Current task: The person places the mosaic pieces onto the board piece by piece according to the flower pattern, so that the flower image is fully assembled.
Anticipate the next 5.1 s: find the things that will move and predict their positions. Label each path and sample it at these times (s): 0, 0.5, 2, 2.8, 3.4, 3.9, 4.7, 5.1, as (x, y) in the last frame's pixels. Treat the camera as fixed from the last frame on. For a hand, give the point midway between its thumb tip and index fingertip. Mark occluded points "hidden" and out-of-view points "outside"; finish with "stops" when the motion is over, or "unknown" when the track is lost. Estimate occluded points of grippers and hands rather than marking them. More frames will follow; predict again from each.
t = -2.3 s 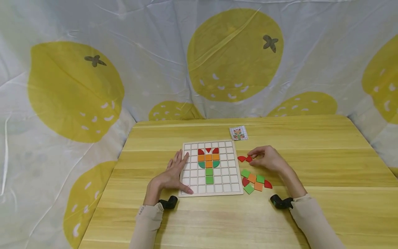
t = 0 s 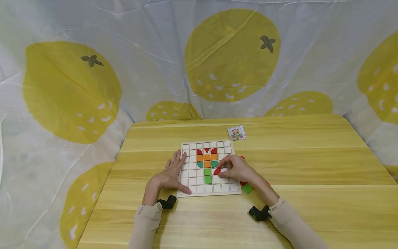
green square tile: (244, 173) (244, 173) (244, 173) (243, 167) (244, 168) (243, 164) (226, 169) (226, 170)
right hand: (214, 174) (213, 173) (243, 162) (241, 167) (243, 168) (241, 166) (223, 170) (222, 172)

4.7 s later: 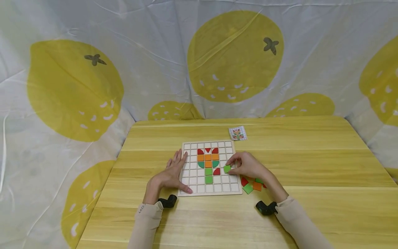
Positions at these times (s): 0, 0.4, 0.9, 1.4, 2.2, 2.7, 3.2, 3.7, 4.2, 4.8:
orange square tile: hidden hidden hidden hidden (251, 174) (251, 173) (248, 170) (247, 171) (241, 164) (219, 178)
right hand: (224, 170) (224, 172) (222, 172) (221, 173) (245, 174) (247, 174) (244, 173) (243, 173) (237, 167) (215, 181)

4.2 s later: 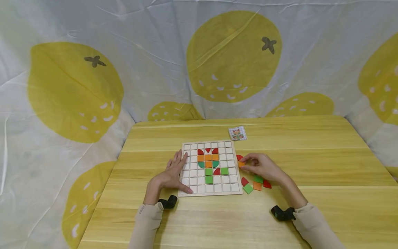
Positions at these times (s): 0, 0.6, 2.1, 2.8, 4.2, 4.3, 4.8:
orange square tile: (241, 164) (220, 178) stops
red quarter-circle tile: (267, 185) (267, 185) (267, 185) (267, 185) (258, 164) stops
right hand: (237, 167) (215, 181) (215, 181) (245, 170) (253, 166) stops

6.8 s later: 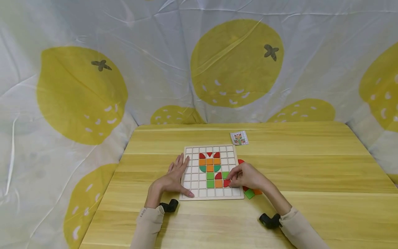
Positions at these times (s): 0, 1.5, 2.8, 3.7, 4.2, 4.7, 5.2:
green square tile: (253, 177) (253, 177) (227, 182) (213, 191) stops
right hand: (225, 185) (247, 178) (225, 183) (210, 194) stops

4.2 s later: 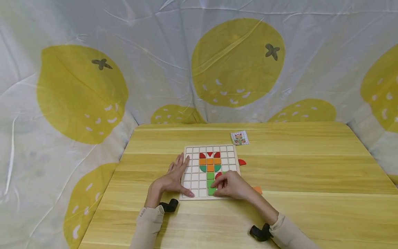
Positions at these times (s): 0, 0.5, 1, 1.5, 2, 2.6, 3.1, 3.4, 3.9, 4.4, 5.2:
red quarter-circle tile: (242, 163) (242, 163) (242, 163) (241, 160) (241, 162) (242, 164) (243, 166) (243, 166) (242, 168) (243, 170) (218, 171)
right hand: (208, 194) (208, 194) (208, 194) (235, 163) (239, 162) (238, 166) (239, 167) (239, 166) (241, 168) (239, 171) (214, 174)

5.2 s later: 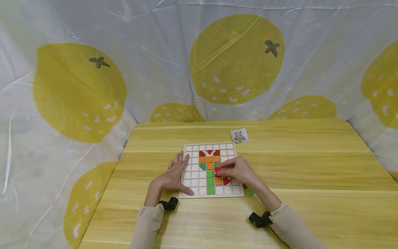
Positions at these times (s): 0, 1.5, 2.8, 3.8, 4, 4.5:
red quarter-circle tile: (218, 169) (204, 174) stops
red quarter-circle tile: (244, 186) (244, 186) (244, 186) (246, 185) (246, 181) (247, 169)
green square tile: (249, 192) (249, 192) (249, 192) (250, 191) (249, 188) (249, 175)
orange square tile: (257, 188) (257, 188) (257, 188) (255, 185) (255, 183) (256, 178)
right hand: (213, 172) (201, 176) (199, 175) (244, 187) (244, 185) (249, 176)

